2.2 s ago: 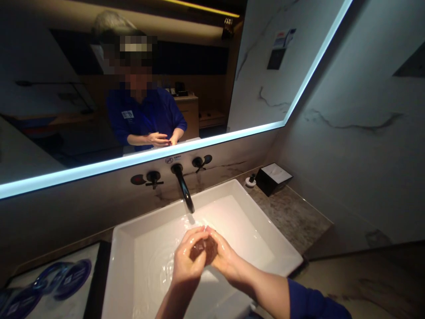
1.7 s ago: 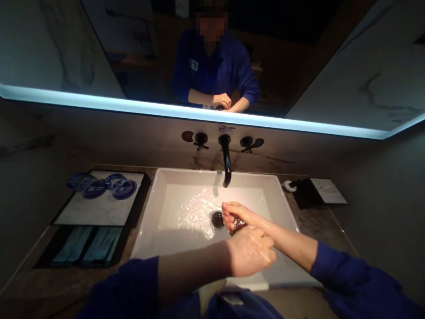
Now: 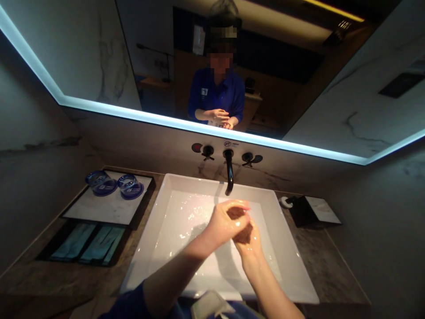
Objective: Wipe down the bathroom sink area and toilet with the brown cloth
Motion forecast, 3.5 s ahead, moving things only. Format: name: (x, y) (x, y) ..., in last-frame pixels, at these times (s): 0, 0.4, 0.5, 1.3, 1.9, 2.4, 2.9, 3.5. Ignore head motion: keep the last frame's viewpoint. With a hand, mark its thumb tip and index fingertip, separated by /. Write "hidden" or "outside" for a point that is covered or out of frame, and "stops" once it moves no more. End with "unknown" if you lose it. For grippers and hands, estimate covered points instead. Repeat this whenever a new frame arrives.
brown cloth: (240, 225) (239, 232) (238, 233) (230, 239) (225, 224) (176, 219) (203, 237) (235, 223)
left hand: (247, 219)/(250, 212) (272, 263)/(265, 268) (269, 260)/(264, 266) (254, 256)/(249, 257) (222, 224)/(225, 228) (174, 200)/(172, 200) (192, 202)/(191, 201) (232, 216)/(233, 196)
right hand: (244, 210)/(234, 215) (225, 208)/(231, 220) (220, 210)/(230, 221) (208, 224)/(215, 232) (231, 213)/(227, 215) (223, 236)/(219, 238) (212, 245)/(202, 236) (247, 229)/(235, 217)

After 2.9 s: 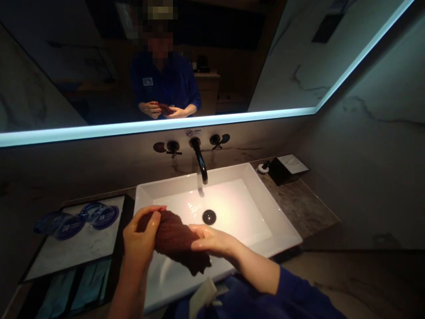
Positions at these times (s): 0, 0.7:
brown cloth: (179, 241) (198, 218)
left hand: (158, 212)/(158, 209) (185, 215)/(192, 190)
right hand: (187, 245)/(181, 239) (210, 218)/(201, 210)

